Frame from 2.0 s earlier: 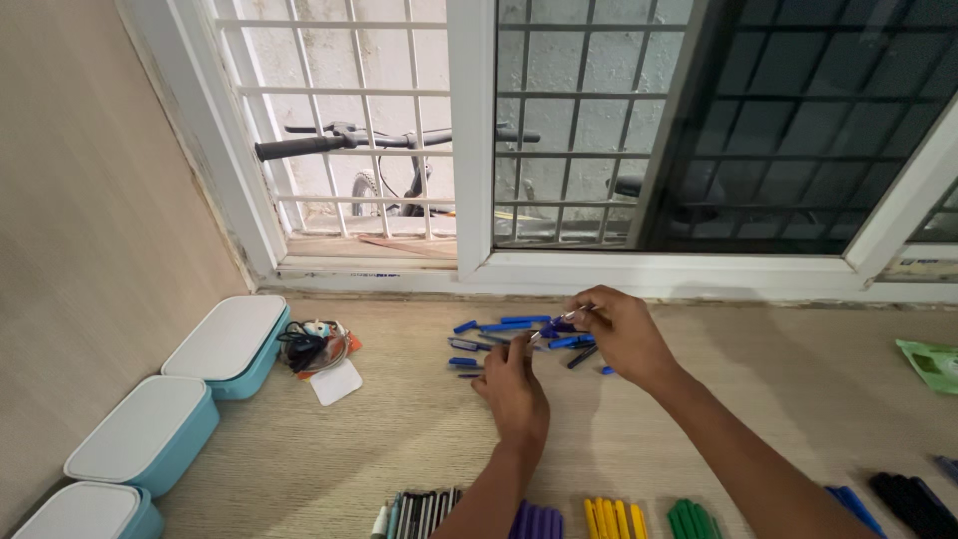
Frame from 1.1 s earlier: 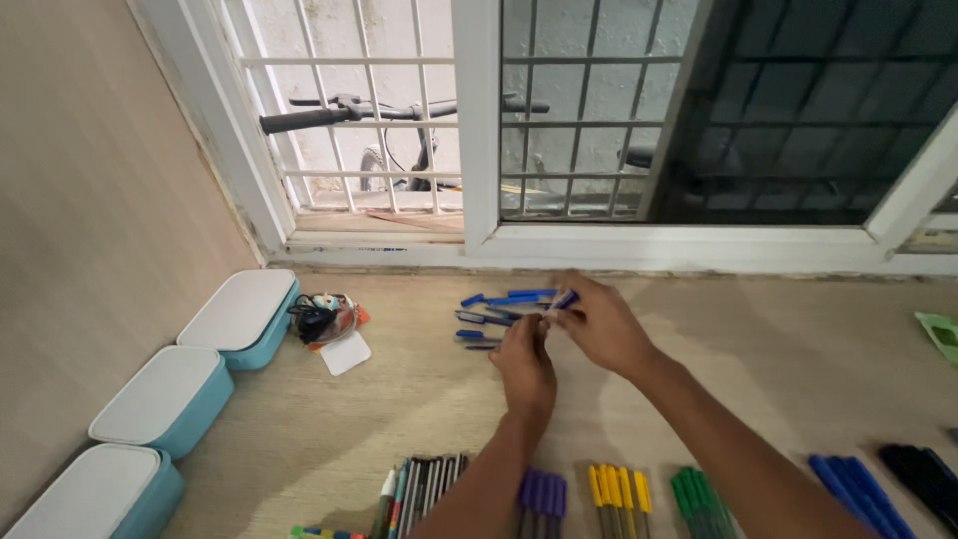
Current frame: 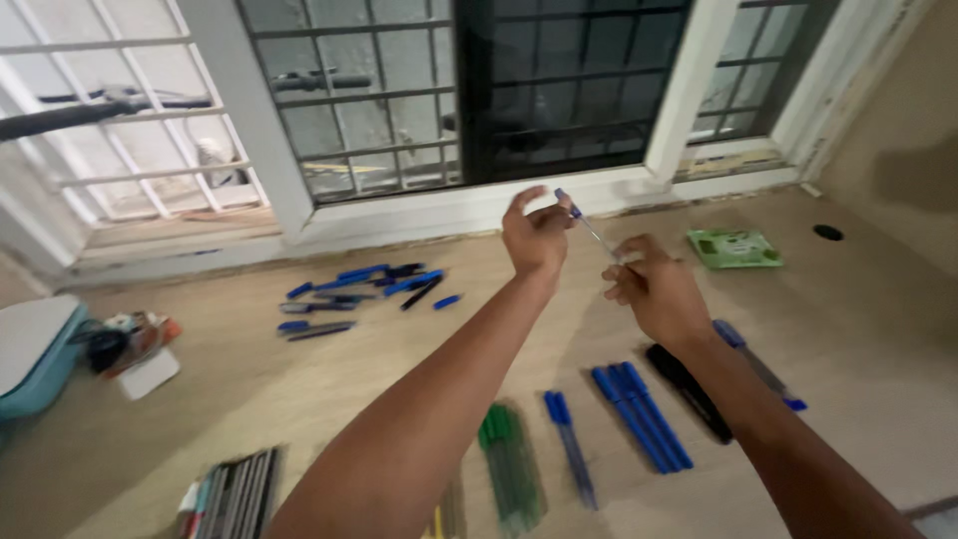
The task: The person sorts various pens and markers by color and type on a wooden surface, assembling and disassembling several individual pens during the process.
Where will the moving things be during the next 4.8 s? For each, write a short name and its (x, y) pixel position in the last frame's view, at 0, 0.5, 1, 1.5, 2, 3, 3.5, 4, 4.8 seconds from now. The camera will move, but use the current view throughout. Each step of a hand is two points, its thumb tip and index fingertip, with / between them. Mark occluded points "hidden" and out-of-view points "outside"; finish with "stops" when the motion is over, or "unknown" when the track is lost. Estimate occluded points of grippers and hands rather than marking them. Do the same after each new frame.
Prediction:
clear pen with dark blue cap: (590, 229) (761, 291) (772, 350) (770, 359) (756, 360) stops
blue pen cap: (446, 301) (446, 301) (446, 301) (446, 301) (446, 301) (446, 301) (446, 301) (398, 318) (401, 314)
left hand: (568, 199)/(548, 187) (727, 278)/(713, 265) (745, 312)/(730, 314) (744, 320)/(725, 318) (703, 268)/(694, 287) (308, 304)/(307, 300) (309, 336)/(277, 324) (303, 333)/(304, 317) (268, 347)/(268, 309)
right hand: (623, 271)/(621, 257) (808, 319)/(809, 313) (812, 378)/(806, 367) (770, 378)/(785, 361) (751, 353)/(771, 326) (484, 313)/(472, 307) (450, 315)/(445, 297) (384, 320)/(396, 310) (390, 308)/(404, 303)

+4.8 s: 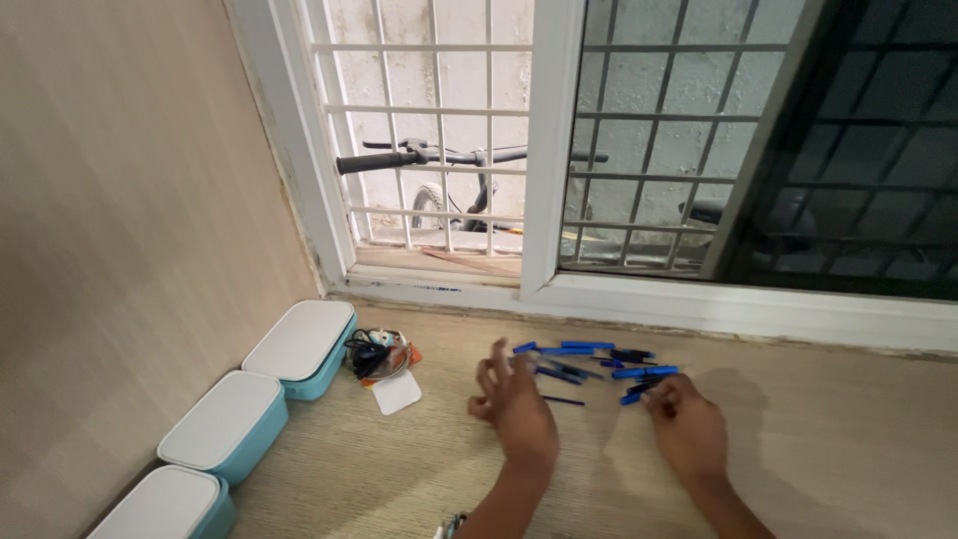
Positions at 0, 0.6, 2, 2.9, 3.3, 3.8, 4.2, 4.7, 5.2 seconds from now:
translucent blue pen: hidden (528, 366) (632, 365) (611, 371) (693, 380) outside outside outside outside
blue pen cap: (630, 398) (635, 398) (665, 336) (636, 352) (717, 355) (869, 487) outside outside outside
left hand: (522, 402)/(529, 364) (523, 384)/(518, 359) (618, 391)/(620, 381) (602, 390)/(605, 380) (693, 407)/(695, 382) outside/(852, 438) outside outside outside
right hand: (645, 397)/(660, 396) (646, 409)/(641, 385) (684, 337)/(677, 323) (630, 370)/(628, 352) (707, 381)/(715, 331) (901, 527)/(879, 489) outside outside outside

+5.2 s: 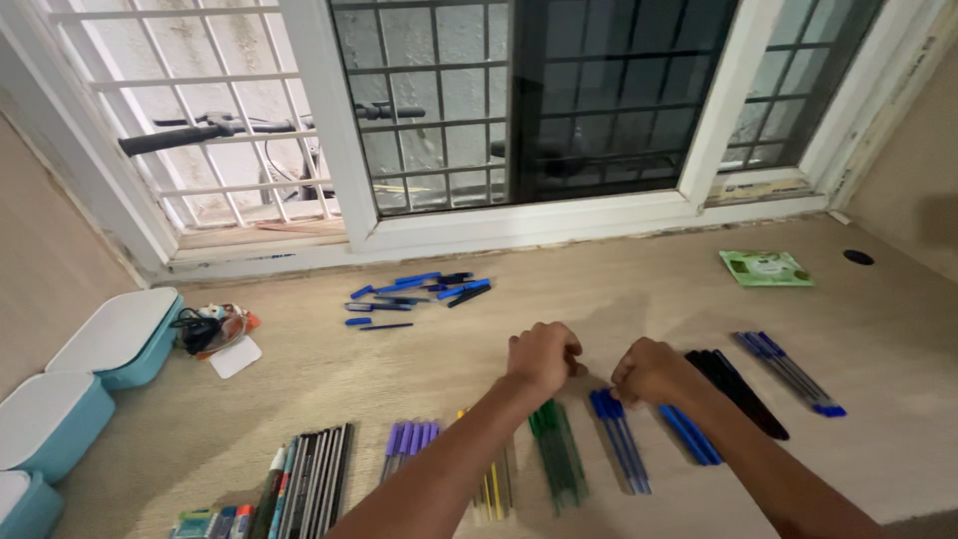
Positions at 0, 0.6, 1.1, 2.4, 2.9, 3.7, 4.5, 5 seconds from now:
black pen barrel: (469, 295) (469, 295) (469, 295) hidden (464, 303) (416, 297) (374, 310) (381, 305)
thin blue pen refill: (386, 326) (386, 326) (386, 326) (386, 326) (386, 326) (386, 326) (386, 326) (426, 301)
left hand: (578, 371)/(573, 356) (408, 315)/(404, 310) (328, 332)/(325, 318) (343, 293)/(320, 290) (344, 297)/(327, 292) (377, 300)/(378, 276) (368, 307)/(360, 308) (373, 319)/(350, 293)
right hand: (621, 397)/(623, 394) (526, 351)/(531, 346) (441, 338)/(440, 326) (428, 297)/(428, 292) (463, 297)/(464, 289) (416, 293)/(416, 284) (418, 306)/(411, 298) (455, 306)/(449, 300)

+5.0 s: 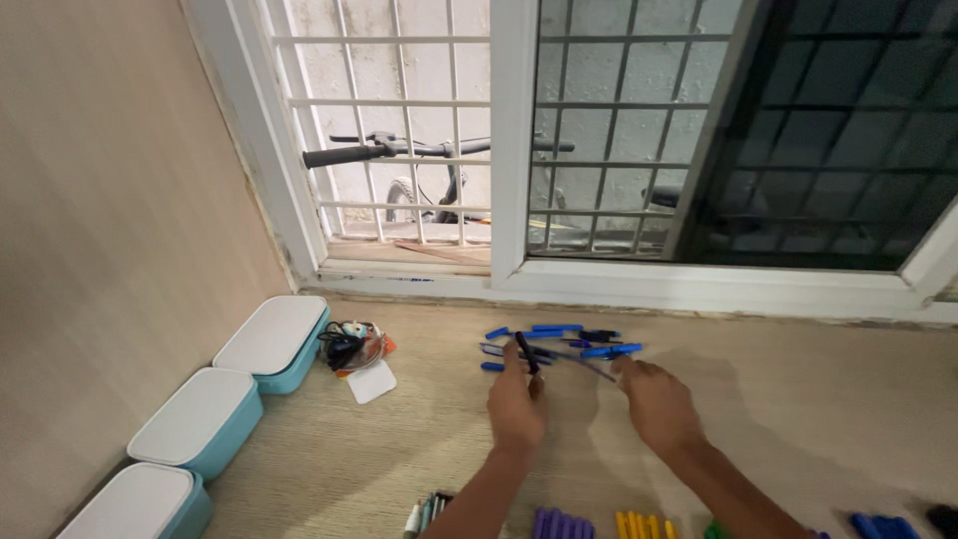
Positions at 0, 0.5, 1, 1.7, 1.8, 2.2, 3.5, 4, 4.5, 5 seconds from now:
black pen barrel: (527, 355) (549, 362) (557, 367) (556, 368) (554, 361) (529, 350) (535, 351) (545, 356) stops
thin blue pen refill: (596, 370) (659, 300) (605, 306) (555, 342) (549, 334) (514, 326) (529, 315) (550, 327) stops
small dark pen tip section: hidden hidden hidden hidden hidden (603, 334) (610, 333) (599, 278) (576, 301) (572, 300)
left hand: (535, 379)/(512, 344) (556, 372)/(551, 366) (558, 384)/(554, 372) (561, 381)/(555, 370) (559, 377)/(552, 368) (541, 368)/(533, 358) (538, 373)/(537, 368) (545, 374)/(541, 358) stops
right hand: (630, 382)/(621, 372) (635, 330)/(629, 335) (587, 340)/(588, 338) (567, 359)/(579, 337) (584, 352)/(591, 341) (633, 382)/(633, 372) (616, 331)/(607, 319) (587, 285)/(592, 267) (567, 309)/(568, 300) (567, 311)/(564, 298)

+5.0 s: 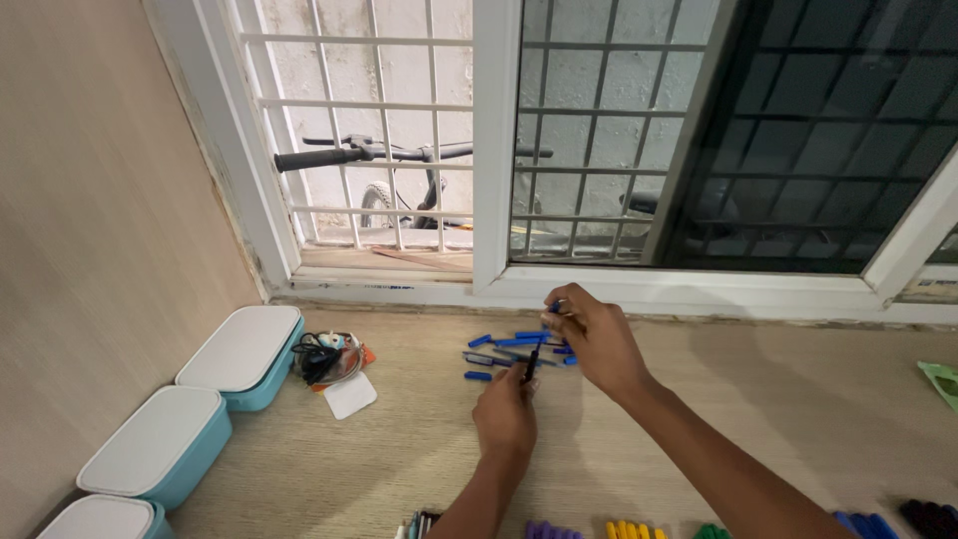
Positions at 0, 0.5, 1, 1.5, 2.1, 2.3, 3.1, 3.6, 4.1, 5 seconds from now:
black pen barrel: (531, 365) (534, 364) (539, 357) (543, 359) (546, 370) (547, 369) (563, 377) (555, 368) (524, 352) (541, 363)
small dark pen tip section: (557, 307) (542, 342) (550, 335) (559, 335) (565, 339) (566, 341) hidden hidden hidden (616, 318)
bright blue pen tube: (604, 356) (604, 356) (604, 356) (604, 356) (604, 356) (604, 356) (604, 356) (604, 356) (604, 356) (647, 345)
left hand: (528, 382)/(526, 367) (531, 382)/(529, 368) (533, 378)/(532, 361) (529, 384)/(534, 359) (547, 381)/(541, 369) (548, 381)/(540, 368) (549, 391)/(549, 382) (559, 390)/(550, 377) (535, 372)/(524, 371) (554, 386)/(543, 386)
right hand: (553, 318)/(549, 305) (542, 339)/(539, 326) (549, 330)/(551, 325) (558, 342)/(560, 335) (554, 355)/(579, 357) (562, 354)/(563, 349) (573, 360)/(591, 372) (628, 395)/(644, 413) (654, 391)/(638, 372) (665, 360)/(641, 329)

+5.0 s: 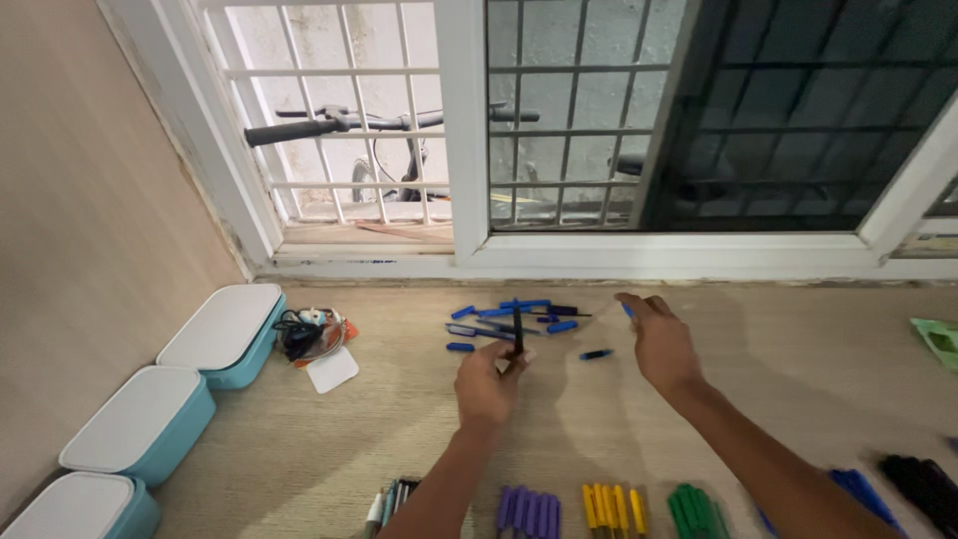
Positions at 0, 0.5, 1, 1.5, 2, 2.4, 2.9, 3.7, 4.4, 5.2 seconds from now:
black pen barrel: (518, 332) (531, 341) (529, 340) (538, 344) (541, 341) (501, 319) (493, 316) (523, 316) (525, 321) (857, 412)
bright blue pen tube: (627, 310) (601, 354) (597, 316) (557, 299) (557, 295) (594, 311) (589, 333) stops
black pen cap: (563, 310) (563, 310) (563, 310) (563, 310) (563, 310) (563, 310) (563, 310) (544, 250) (538, 294) (834, 349)
left hand: (531, 355)/(522, 355) (546, 368)/(532, 365) (541, 366)/(532, 363) (543, 368)/(533, 361) (543, 369)/(532, 360) (508, 347)/(504, 340) (503, 341)/(494, 327) (512, 356)/(517, 338) (512, 349)/(515, 350) (594, 356)/(584, 352)
right hand: (645, 325)/(622, 294) (604, 366)/(597, 351) (595, 316)/(599, 306) (553, 303)/(558, 288) (556, 298)/(560, 282) (587, 307)/(594, 298) (577, 310)/(570, 294) (540, 261)/(542, 241) (531, 295)/(544, 298) (837, 356)/(832, 326)

